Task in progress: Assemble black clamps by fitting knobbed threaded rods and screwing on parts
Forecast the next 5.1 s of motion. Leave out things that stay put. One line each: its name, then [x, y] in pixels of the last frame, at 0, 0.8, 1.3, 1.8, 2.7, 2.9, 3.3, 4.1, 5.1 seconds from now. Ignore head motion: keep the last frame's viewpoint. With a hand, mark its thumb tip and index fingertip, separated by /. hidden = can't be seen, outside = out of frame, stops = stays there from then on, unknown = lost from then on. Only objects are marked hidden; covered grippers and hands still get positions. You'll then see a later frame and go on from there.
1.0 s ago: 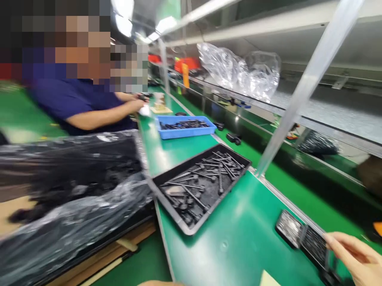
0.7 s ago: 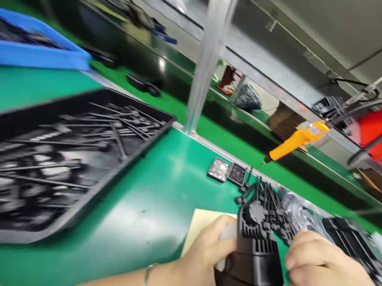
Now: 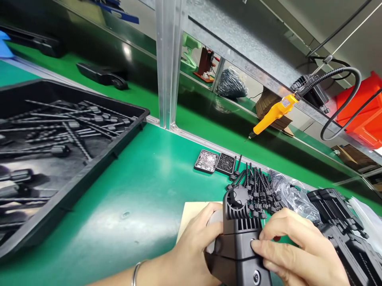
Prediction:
black plastic clamp body: [240, 245] hidden hidden [241, 238] [243, 245] [242, 246] [243, 248] [245, 253] [244, 241]
small black screw: hidden hidden hidden hidden hidden [250, 241] [258, 242] hidden [258, 241]
right hand: [269, 250]/[258, 250] [228, 171]/[225, 177] unknown

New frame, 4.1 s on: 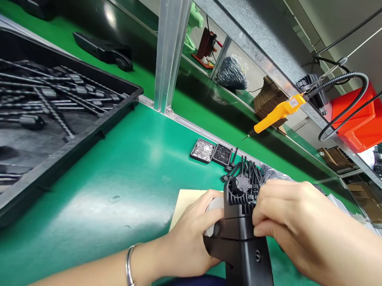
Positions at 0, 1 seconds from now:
black plastic clamp body: [240, 237] [240, 226]
orange electric screwdriver: [278, 114] [272, 106]
right hand: [259, 221]/[269, 241] [273, 101]/[281, 105]

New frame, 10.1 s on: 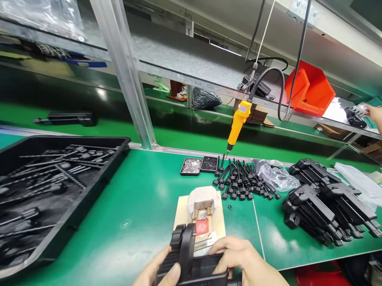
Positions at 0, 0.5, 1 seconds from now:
black plastic clamp body: [192, 264] [181, 269] [171, 274]
right hand: outside [240, 189]/[246, 182] [238, 184]/[243, 186]

